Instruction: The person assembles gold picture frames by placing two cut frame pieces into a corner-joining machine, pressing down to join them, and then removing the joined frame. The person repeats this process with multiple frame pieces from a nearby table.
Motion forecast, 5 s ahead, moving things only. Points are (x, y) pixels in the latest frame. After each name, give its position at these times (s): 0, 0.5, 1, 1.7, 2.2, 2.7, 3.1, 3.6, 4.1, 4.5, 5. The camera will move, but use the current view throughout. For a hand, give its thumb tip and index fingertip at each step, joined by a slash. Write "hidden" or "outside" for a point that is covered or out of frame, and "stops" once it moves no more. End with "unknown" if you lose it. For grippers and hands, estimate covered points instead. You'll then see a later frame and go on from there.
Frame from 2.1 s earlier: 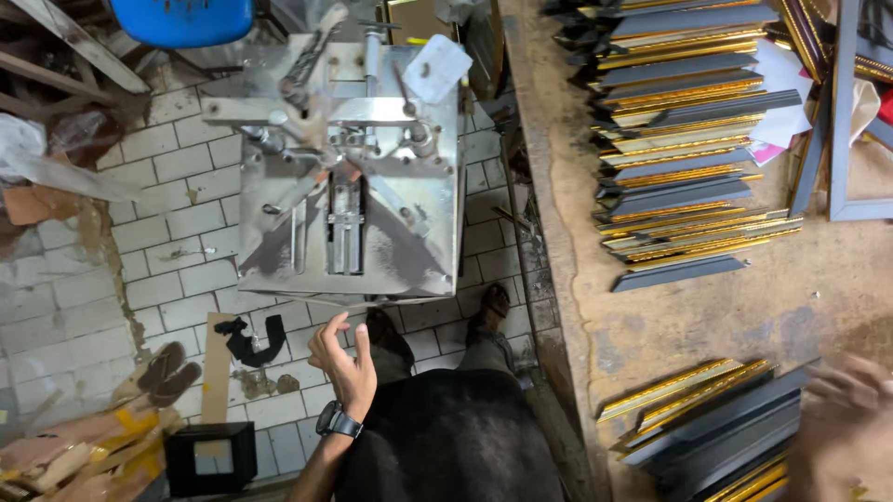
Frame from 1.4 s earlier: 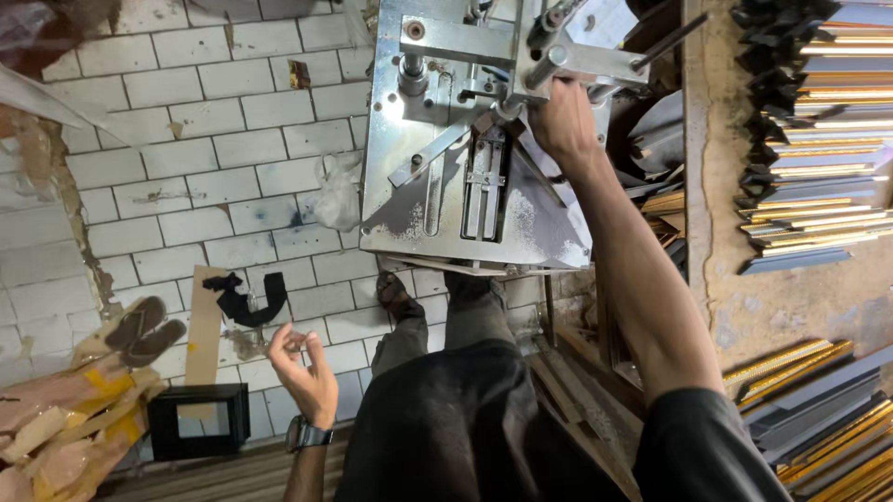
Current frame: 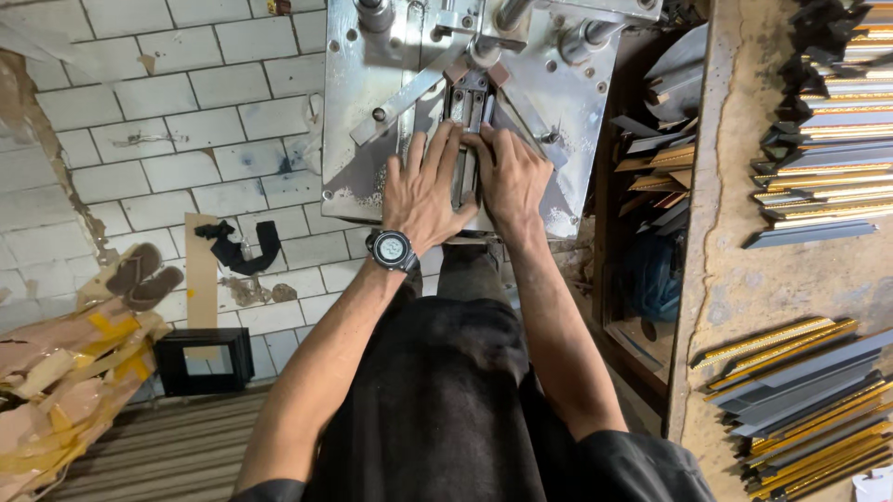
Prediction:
metal nail-feed slider: (463, 181) (462, 194) (460, 207) (453, 177) stops
bunch of long gold and grey frame pieces: (806, 407) (806, 407) (806, 407) (806, 407) (806, 407) (806, 407) (806, 407) (806, 407) (782, 395) (774, 381) (817, 415)
left hand: (468, 207)/(449, 130) (465, 198)/(447, 139) (457, 193)/(448, 174) (425, 189)/(398, 188) (321, 164)/(351, 139) (311, 181)/(341, 144) (312, 180)/(351, 149) (290, 213)/(314, 197) (770, 352)/(775, 291) (761, 368)/(779, 319) (810, 312)/(823, 285)
right hand: (472, 135)/(482, 137) (472, 139)/(483, 143) (460, 150)/(472, 149) (505, 179)/(522, 151) (524, 367)/(527, 347) (561, 396)/(561, 377) (541, 370)/(540, 354) (722, 478)/(700, 451) (769, 445)/(764, 447) (783, 418)/(793, 428) (794, 475)/(802, 484)

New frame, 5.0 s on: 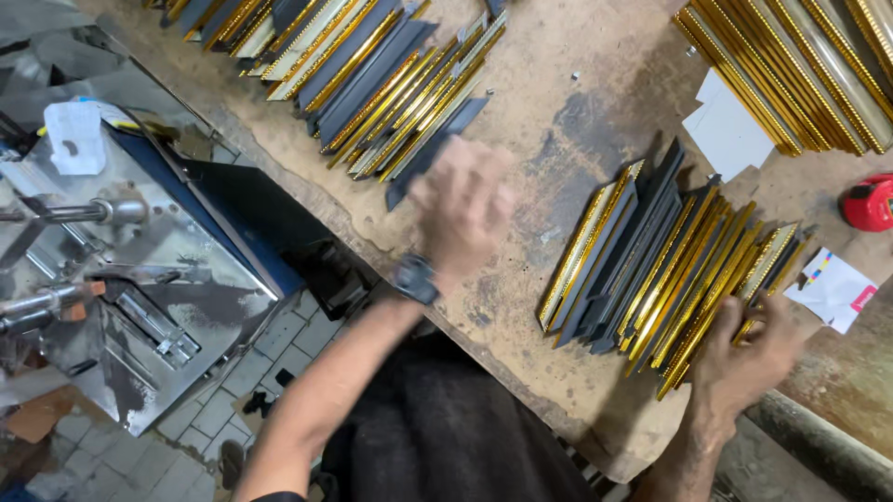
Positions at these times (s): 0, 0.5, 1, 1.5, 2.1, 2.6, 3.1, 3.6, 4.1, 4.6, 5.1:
short gold frame piece: hidden hidden (379, 40) (227, 324) (194, 283) (192, 282) (182, 287) (187, 280) (242, 377) (475, 81) (475, 81)
long gold frame piece: hidden (740, 276) (814, 264) (402, 258) (226, 245) (235, 241) (220, 246) (221, 240) (282, 338) (528, 181) (528, 181)
left hand: (503, 188)/(496, 152) (381, 89)/(352, 51) (358, 104)/(346, 91) (222, 367)/(205, 357) (172, 311)/(150, 309) (179, 311)/(159, 307) (163, 321)/(147, 318) (173, 311)/(158, 308) (226, 405)/(216, 401) (294, 157)/(279, 125) (368, 84)/(347, 70)
right hand: (725, 302)/(762, 297) (708, 293)/(723, 297) (808, 275)/(834, 264) (400, 317)/(380, 290) (209, 277)/(191, 270) (209, 265)/(190, 256) (193, 279)/(200, 271) (190, 273)/(191, 262) (299, 353)/(290, 337) (612, 279)/(643, 271) (662, 268)/(673, 274)

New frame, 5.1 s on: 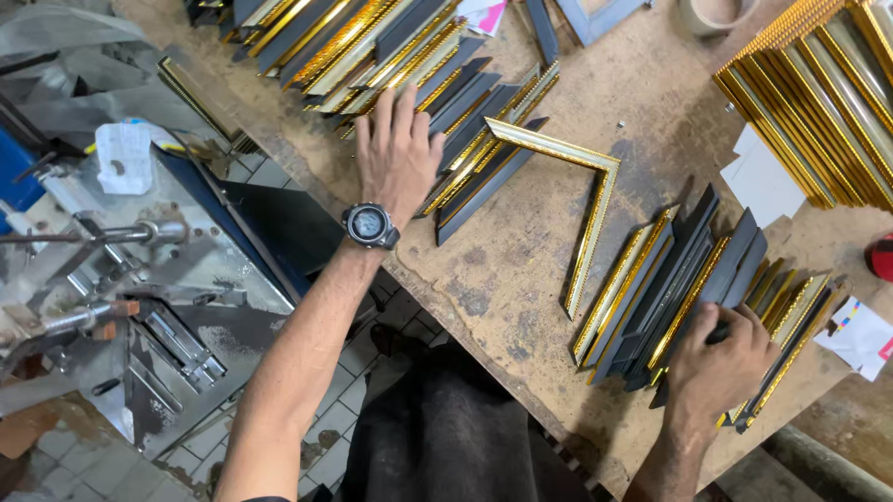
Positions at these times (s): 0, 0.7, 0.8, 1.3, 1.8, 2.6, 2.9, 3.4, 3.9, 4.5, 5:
short gold frame piece: (553, 144) (553, 144) (553, 144) (553, 144) (553, 144) (553, 144) (553, 144) (553, 144) (503, 148) (263, 326) (240, 284)
long gold frame piece: (592, 237) (592, 237) (592, 237) (592, 237) (592, 237) (592, 237) (592, 237) (592, 237) (533, 263) (331, 386) (312, 353)
short gold frame piece: (426, 91) (251, 370) (183, 403) (194, 331) (199, 325) (210, 344) (197, 332) (272, 463) (283, 441) (263, 428) (257, 408)
long gold frame piece: (728, 286) (448, 286) (333, 329) (225, 297) (236, 287) (244, 311) (231, 301) (295, 393) (259, 388) (194, 362) (202, 330)
left hand: (434, 136)/(416, 123) (250, 389)/(235, 375) (210, 424)/(194, 414) (210, 340)/(187, 337) (214, 341)/(198, 334) (212, 346)/(200, 343) (202, 340)/(189, 338) (278, 417)/(268, 402) (254, 407)/(230, 400) (211, 379)/(197, 376) (215, 338)/(199, 333)
right hand: (708, 316)/(719, 322) (479, 318)/(465, 299) (381, 348)/(354, 337) (253, 306)/(240, 298) (261, 289)/(234, 284) (245, 308)/(247, 301) (235, 308)/(234, 297) (298, 417)/(282, 404) (520, 174)/(512, 148) (289, 343)/(264, 339) (249, 296)/(236, 285)

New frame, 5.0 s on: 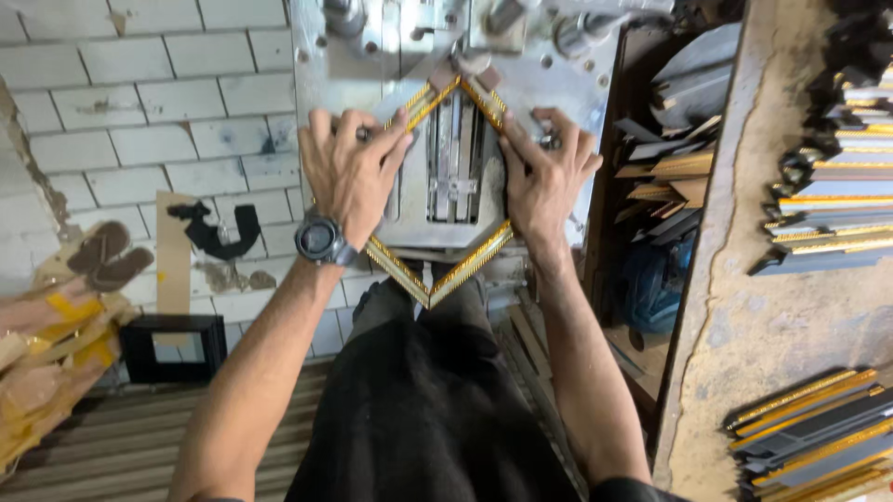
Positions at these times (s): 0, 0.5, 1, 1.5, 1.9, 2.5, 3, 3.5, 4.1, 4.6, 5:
short gold frame piece: (495, 116) (507, 115) (505, 125) (534, 224) (517, 297) (482, 261) (491, 246) (485, 279) (479, 307) (444, 419) (689, 440)
long gold frame piece: (481, 257) (484, 259) (482, 261) (463, 299) (401, 319) (384, 263) (390, 253) (389, 277) (391, 303) (341, 355) (696, 283)
short gold frame piece: (391, 265) (388, 272) (393, 272) (359, 268) (375, 208) (414, 117) (431, 99) (425, 137) (420, 170) (422, 289) outside
long gold frame piece: (412, 116) (409, 118) (411, 126) (424, 180) (496, 198) (513, 137) (518, 115) (519, 153) (517, 185) (536, 320) (840, 486)
left hand: (412, 140)/(406, 116) (417, 145)/(404, 129) (421, 151)/(415, 133) (396, 298)/(387, 289) (402, 182)/(374, 129) (407, 144)/(395, 124) (422, 130)/(416, 105) (422, 159)/(410, 139) (421, 179)/(409, 165) (383, 365)/(372, 342) (588, 353)/(587, 289)
right hand: (505, 144)/(511, 121) (510, 154)/(521, 140) (512, 153)/(529, 159) (485, 196)/(450, 151) (485, 285)/(535, 276) (530, 136)/(526, 128) (509, 135)/(521, 121) (512, 164)/(528, 161) (505, 183)/(523, 181) (492, 384)/(513, 355) (704, 458)/(748, 459)

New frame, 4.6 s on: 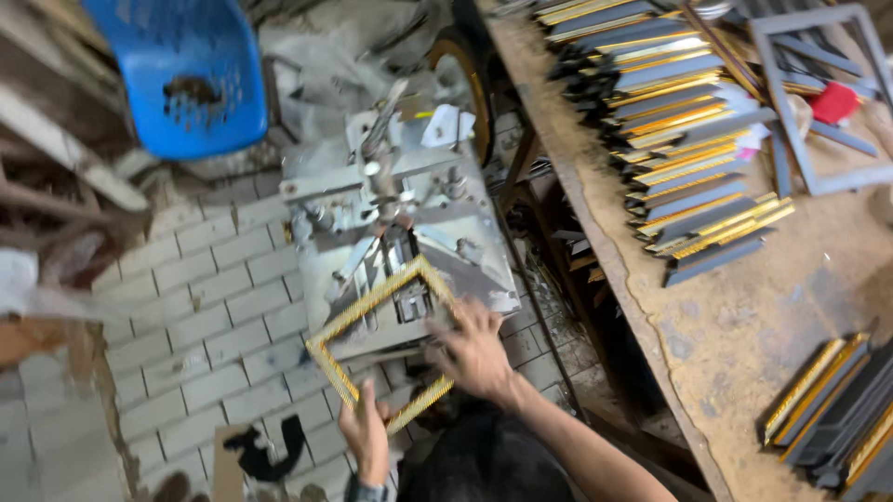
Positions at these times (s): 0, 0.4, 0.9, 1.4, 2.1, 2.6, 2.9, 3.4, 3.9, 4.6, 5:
short gold frame piece: (426, 399) (568, 306) hidden hidden hidden hidden hidden hidden hidden hidden hidden
long gold frame piece: (342, 383) (533, 217) hidden hidden hidden hidden hidden hidden hidden hidden hidden
short gold frame piece: (366, 303) (629, 198) hidden hidden hidden hidden hidden hidden hidden hidden hidden
long gold frame piece: (449, 297) (675, 287) hidden hidden hidden hidden hidden hidden hidden hidden hidden
short gold frame piece: hidden hidden hidden (561, 181) (389, 295) (298, 248) (312, 249) (312, 240) (312, 248) (375, 306) (657, 201)
long gold frame piece: hidden hidden hidden (787, 378) (526, 307) (373, 243) (365, 233) (368, 225) (364, 234) (456, 302) (644, 272)
left hand: (366, 372)/(364, 373) (456, 279)/(428, 242) (561, 249)/(566, 216) (579, 219)/(576, 194) (392, 311)/(378, 293) (297, 277)/(285, 266) (308, 265)/(298, 250) (307, 261)/(298, 251) (310, 268)/(303, 256) (322, 378)/(308, 361) (490, 261)/(495, 243)
right hand: (434, 345)/(429, 311) (578, 315)/(589, 294) (841, 265)/(876, 251) (743, 378)/(777, 384) (545, 345)/(545, 319) (381, 262)/(374, 246) (375, 247)/(364, 231) (378, 243)/(371, 230) (372, 249)/(367, 235) (470, 335)/(477, 318) (683, 331)/(712, 329)

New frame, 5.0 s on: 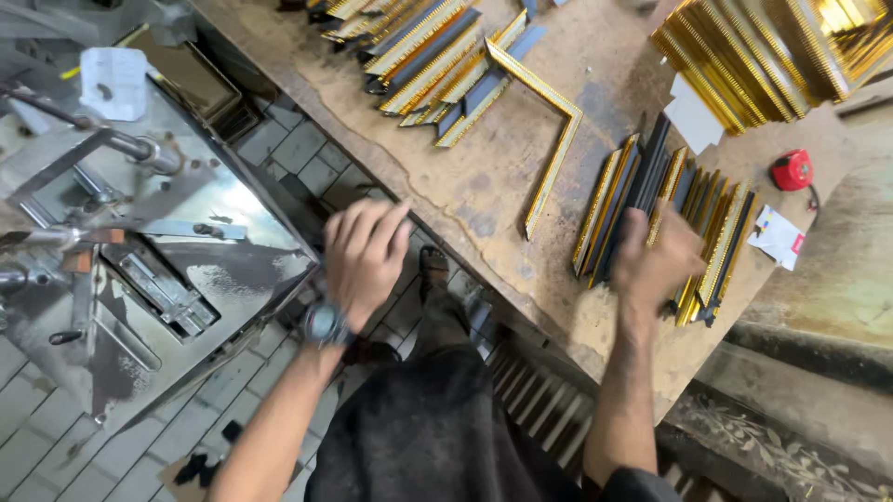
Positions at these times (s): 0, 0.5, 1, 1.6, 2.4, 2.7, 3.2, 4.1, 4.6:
short gold frame piece: (533, 78) (533, 78) (533, 78) (533, 78) (533, 78) (533, 78) (533, 78) (569, 109) (346, 207)
long gold frame piece: (553, 174) (553, 174) (553, 174) (553, 174) (553, 174) (553, 174) (553, 174) (593, 212) (392, 333)
short gold frame piece: hidden (498, 100) (249, 305) (173, 271) (166, 267) (184, 277) (151, 258) (337, 399) (224, 438)
long gold frame piece: hidden (741, 238) (453, 241) (224, 236) (222, 224) (231, 243) (202, 223) (334, 310) (171, 342)
left hand: (403, 230)/(400, 208) (512, 111)/(508, 101) (248, 344)/(233, 326) (187, 289)/(163, 279) (180, 279)/(160, 275) (196, 291)/(180, 286) (171, 275)/(154, 272) (320, 340)/(300, 321) (186, 379)/(165, 362)
right hand: (625, 223)/(653, 210) (742, 238)/(740, 240) (476, 265)/(465, 241) (252, 240)/(232, 230) (237, 236)/(245, 224) (240, 249)/(251, 240) (221, 241)/(223, 215) (593, 133)/(599, 115) (408, 239)/(375, 213)

